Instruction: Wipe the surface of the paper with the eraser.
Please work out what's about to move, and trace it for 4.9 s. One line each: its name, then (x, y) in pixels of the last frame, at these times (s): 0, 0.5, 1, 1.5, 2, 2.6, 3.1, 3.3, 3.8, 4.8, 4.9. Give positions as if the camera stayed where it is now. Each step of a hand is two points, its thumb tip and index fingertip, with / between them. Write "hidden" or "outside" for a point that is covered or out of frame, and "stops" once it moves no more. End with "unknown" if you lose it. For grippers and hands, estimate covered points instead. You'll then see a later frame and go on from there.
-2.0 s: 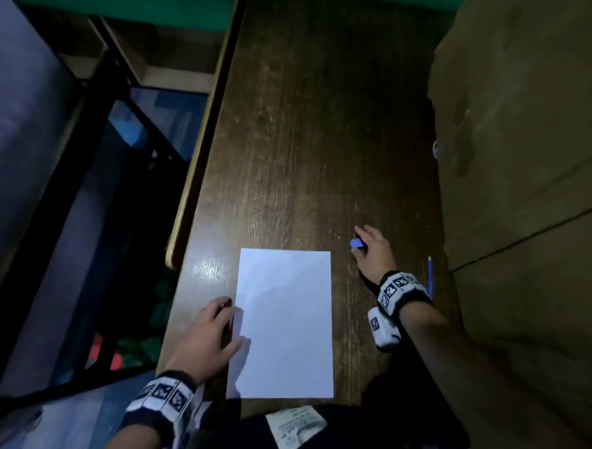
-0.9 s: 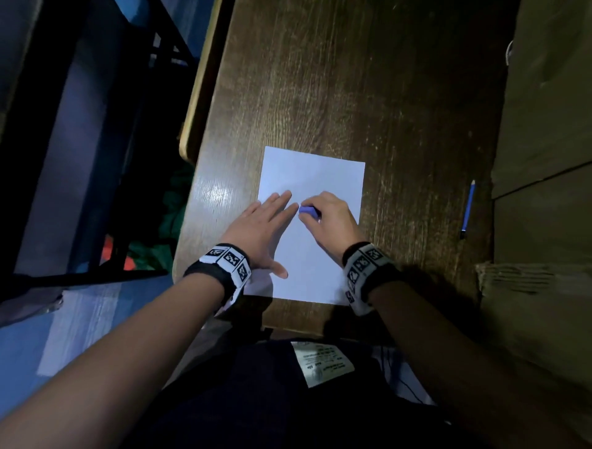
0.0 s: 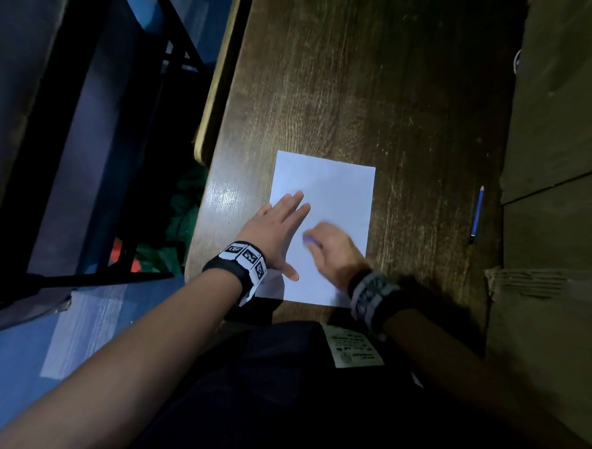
purple eraser: (312, 240) (309, 271) (314, 231) (317, 219) (306, 265) (313, 232) (320, 212) (306, 278) (317, 242) (319, 239) (315, 280)
right hand: (310, 239)/(307, 240) (306, 275)/(304, 276) (311, 232)/(308, 230) (315, 218)/(310, 216) (306, 266)/(304, 266) (314, 235)/(310, 233) (317, 212)/(313, 209) (305, 282)/(301, 280) (314, 244)/(311, 244) (319, 240)/(316, 237) (314, 280)/(312, 279)

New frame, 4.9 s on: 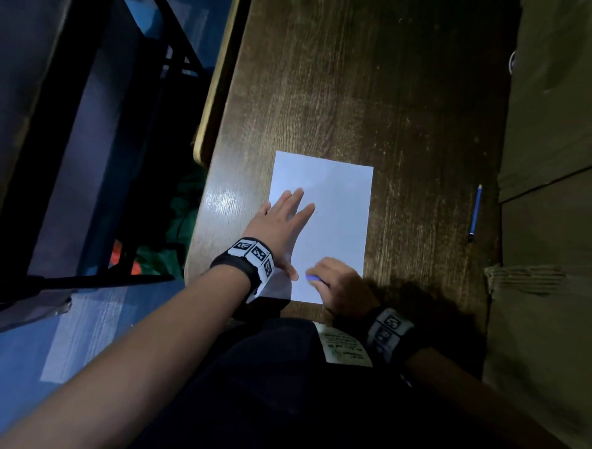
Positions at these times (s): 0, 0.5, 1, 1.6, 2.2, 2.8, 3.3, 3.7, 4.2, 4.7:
purple eraser: (314, 279) (314, 272) (318, 256) (330, 217) (324, 270) (323, 265) (330, 274) (329, 227) (327, 237) (316, 277)
left hand: (296, 279)/(309, 203) (296, 278)/(310, 202) (296, 279)/(311, 203) (295, 278)/(311, 201) (294, 274)/(316, 204) (293, 270)/(319, 205) (294, 272)/(318, 206) (319, 274)/(321, 204) (313, 282)/(325, 205) (312, 285)/(323, 200)
right hand: (313, 279)/(311, 277) (314, 275)/(311, 273) (318, 259)/(315, 258) (329, 219)/(325, 217) (323, 270)/(320, 268) (321, 269)/(319, 266) (327, 277)/(326, 275) (328, 229)/(322, 224) (327, 237)/(323, 236) (317, 277)/(314, 276)

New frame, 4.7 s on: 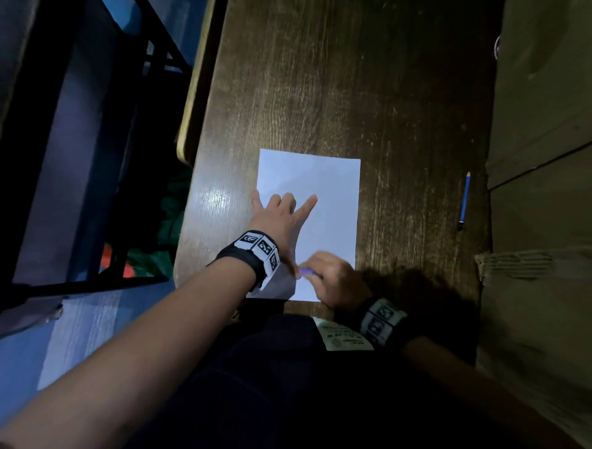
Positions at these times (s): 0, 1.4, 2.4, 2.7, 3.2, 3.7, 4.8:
purple eraser: (307, 272) (311, 271) (323, 215) (312, 261) (322, 224) (320, 207) (306, 203)
left hand: (304, 281)/(312, 195) (299, 278)/(308, 199) (298, 281)/(314, 200) (298, 280)/(312, 201) (298, 282)/(313, 202) (298, 280)/(305, 195) (290, 267)/(288, 186)
right hand: (309, 272)/(305, 271) (311, 272)/(307, 275) (320, 218)/(318, 219) (311, 265)/(309, 266) (319, 225)/(317, 226) (316, 209)/(315, 207) (303, 205)/(299, 203)

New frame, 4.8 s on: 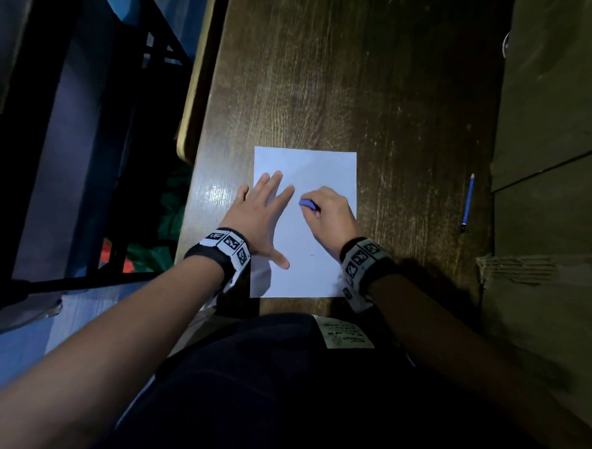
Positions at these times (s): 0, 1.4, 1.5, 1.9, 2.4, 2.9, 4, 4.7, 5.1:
purple eraser: (308, 204) (310, 200) (306, 243) (305, 224) (301, 244) (299, 270) (315, 213) (314, 237) (322, 203)
right hand: (305, 205)/(301, 204) (307, 201)/(305, 200) (305, 244)/(301, 242) (304, 227)/(301, 225) (301, 246)/(299, 247) (299, 271)/(296, 270) (310, 213)/(308, 213) (315, 238)/(311, 239) (320, 205)/(317, 203)

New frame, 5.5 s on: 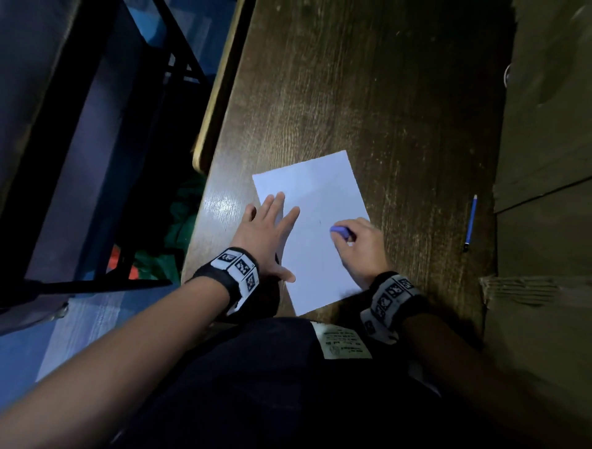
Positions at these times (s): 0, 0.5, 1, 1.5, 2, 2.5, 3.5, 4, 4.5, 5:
purple eraser: (340, 231) (325, 229) (300, 248) (296, 261) (320, 211) (309, 227) (311, 234) (323, 216) (309, 244) (305, 275)
white sheet of paper: (319, 230) (310, 239) stops
left hand: (295, 278)/(295, 204) (280, 258)/(290, 219) (287, 272)/(300, 207) stops
right hand: (338, 232)/(334, 231) (325, 230)/(321, 233) (298, 249)/(295, 248) (292, 262)/(293, 266) (317, 213)/(314, 215) (306, 229)/(304, 229) (308, 236)/(306, 240) (320, 216)/(317, 216) (306, 247)/(304, 247) (303, 274)/(301, 275)

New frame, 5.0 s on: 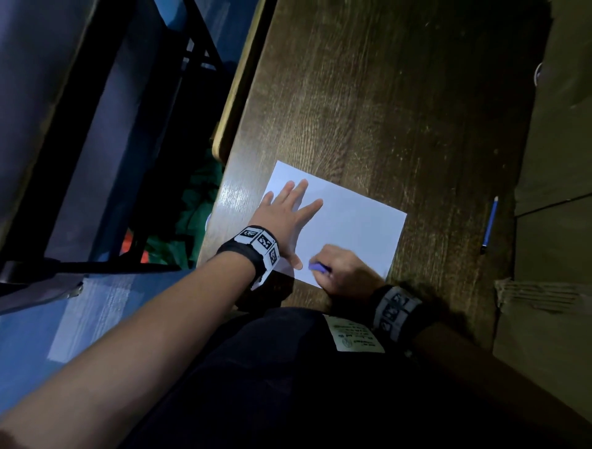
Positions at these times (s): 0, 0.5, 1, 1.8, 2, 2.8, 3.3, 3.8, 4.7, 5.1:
purple eraser: (319, 268) (336, 219) (338, 220) (311, 249) (344, 209) (346, 210) (316, 245) (329, 232) (340, 218) (338, 222)
right hand: (318, 268)/(316, 269) (333, 221)/(331, 225) (335, 221)/(332, 220) (307, 252)/(306, 254) (341, 211)/(338, 210) (343, 212)/(340, 209) (312, 246)/(310, 250) (325, 234)/(323, 238) (339, 219)/(336, 219) (334, 224)/(333, 222)

